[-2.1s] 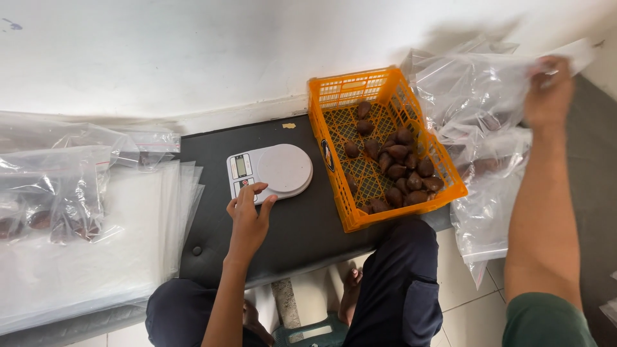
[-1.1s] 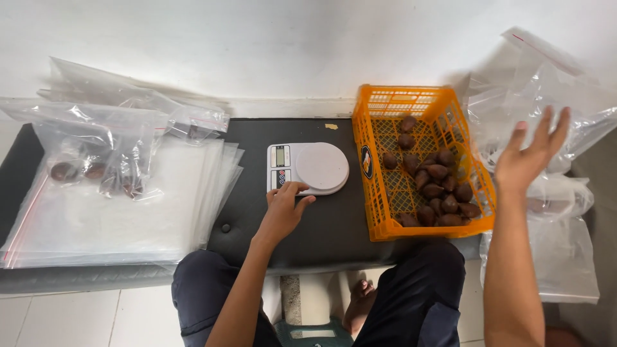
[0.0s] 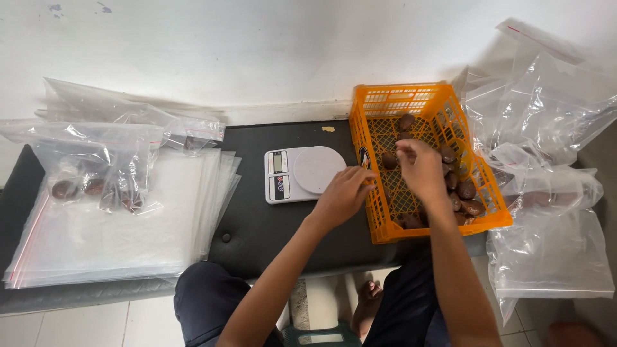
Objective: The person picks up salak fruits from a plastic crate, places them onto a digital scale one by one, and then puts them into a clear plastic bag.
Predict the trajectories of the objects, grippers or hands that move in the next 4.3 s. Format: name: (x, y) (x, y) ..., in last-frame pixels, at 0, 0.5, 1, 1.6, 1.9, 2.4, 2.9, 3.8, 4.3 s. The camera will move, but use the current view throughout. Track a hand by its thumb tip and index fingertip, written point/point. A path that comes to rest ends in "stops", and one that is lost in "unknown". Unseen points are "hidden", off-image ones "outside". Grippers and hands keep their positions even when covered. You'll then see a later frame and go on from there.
brown salak fruit: (406, 121) (403, 123) (402, 126) (416, 128) (414, 131) (360, 160) (336, 167) (335, 164) (328, 162)
left hand: (373, 187)/(377, 178) (400, 171)/(401, 173) (399, 170)/(399, 172) (398, 170)/(402, 170) (395, 171)/(396, 163) (353, 168)/(350, 147) (334, 177)/(328, 159) (340, 177)/(334, 159) (337, 178)/(320, 163)
right hand: (400, 152)/(397, 144) (398, 130)/(402, 118) (394, 129)/(401, 128) (405, 126)/(408, 124) (405, 131)/(416, 136) (362, 172)/(377, 152) (344, 177)/(347, 160) (346, 169)/(347, 156) (341, 168)/(340, 155)

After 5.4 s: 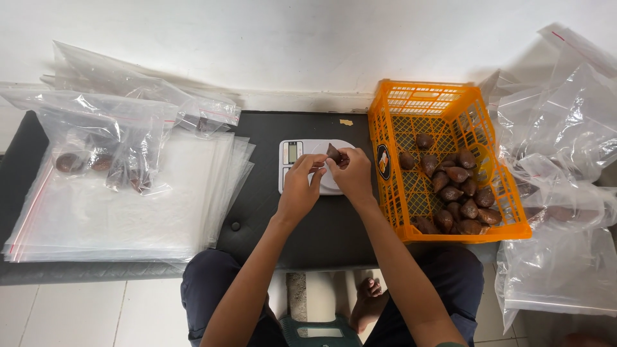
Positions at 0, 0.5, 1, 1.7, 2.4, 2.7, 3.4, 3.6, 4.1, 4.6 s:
brown salak fruit: (423, 142) (423, 142) (423, 142) (427, 140) (421, 142) (419, 143) (377, 154) (360, 168) (353, 170) (351, 166)
left hand: (323, 170)/(327, 157) (321, 168)/(325, 157) (325, 172)/(328, 161) (347, 187)/(349, 177) (436, 174)/(438, 163) (429, 166)/(428, 157) (375, 162)/(381, 142) (351, 172)/(357, 157) (343, 172)/(352, 162) (345, 173)/(345, 158)
right hand: (328, 161)/(339, 152) (325, 154)/(335, 154) (330, 153)/(338, 155) (427, 142)/(426, 140) (419, 150)/(418, 135) (415, 148)/(417, 137) (387, 155)/(384, 144) (365, 173)/(365, 159) (350, 182)/(355, 157) (345, 181)/(352, 157)

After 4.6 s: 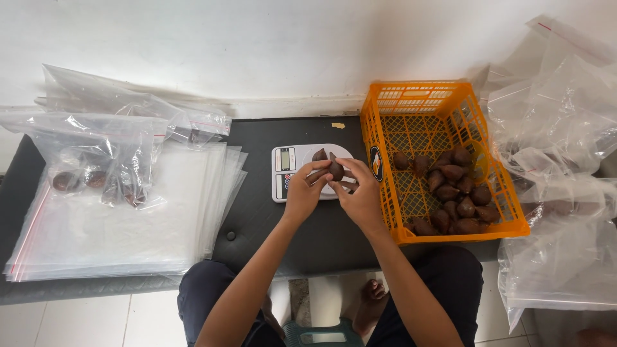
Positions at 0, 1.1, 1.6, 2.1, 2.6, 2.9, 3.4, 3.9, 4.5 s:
brown salak fruit: (335, 170) (338, 166) (342, 164) (339, 157) stops
brown salak fruit: (420, 164) (420, 164) (420, 164) (417, 157) (418, 152) (397, 143) (329, 159) (326, 165) (326, 173)
left hand: (331, 176)/(329, 161) (328, 172)/(332, 158) (343, 173)/(349, 158) (399, 213)/(409, 193) (389, 206)/(398, 187) (368, 180)/(372, 162) (326, 176)/(318, 153) (331, 177)/(320, 157) (324, 179)/(322, 165)
right hand: (330, 184)/(335, 160) (342, 176)/(338, 158) (350, 171)/(349, 152) (417, 162)/(417, 146) (410, 163)/(420, 149) (385, 147)/(400, 130) (328, 177)/(331, 162) (328, 177)/(334, 160) (330, 184)/(332, 162)

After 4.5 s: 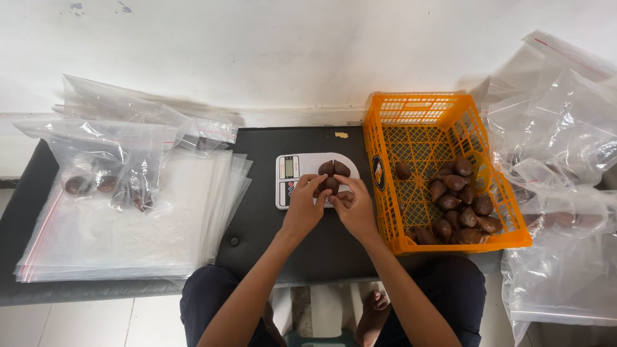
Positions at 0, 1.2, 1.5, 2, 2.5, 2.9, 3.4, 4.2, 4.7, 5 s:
brown salak fruit: (404, 208) (404, 208) (404, 208) (395, 198) (417, 168) (350, 171) (339, 177) (349, 186) stops
left hand: (328, 191)/(326, 177) (327, 192)/(327, 180) (351, 195)/(355, 182) (405, 197)/(411, 182) (395, 187)/(397, 170) (352, 184)/(345, 162) (337, 185)/(335, 165) (333, 193)/(333, 178) stops
right hand: (333, 196)/(336, 175) (333, 196)/(337, 182) (358, 189)/(355, 179) (395, 207)/(392, 201) (405, 174)/(416, 151) (346, 182)/(354, 161) (338, 191)/(344, 168) (350, 194)/(348, 175) (351, 194)/(344, 176) (353, 189)/(348, 177)

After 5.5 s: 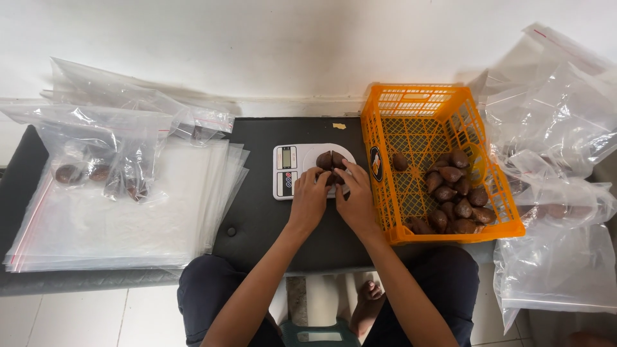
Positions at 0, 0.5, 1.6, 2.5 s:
brown salak fruit: (325, 177) (321, 181) (312, 186) (312, 186)
left hand: (328, 188)/(328, 174) (325, 189)/(323, 174) (192, 198)/(185, 204) (175, 190)/(176, 187)
right hand: (340, 183)/(335, 169) (334, 188)/(329, 172) (215, 197)/(207, 188) (190, 187)/(184, 187)

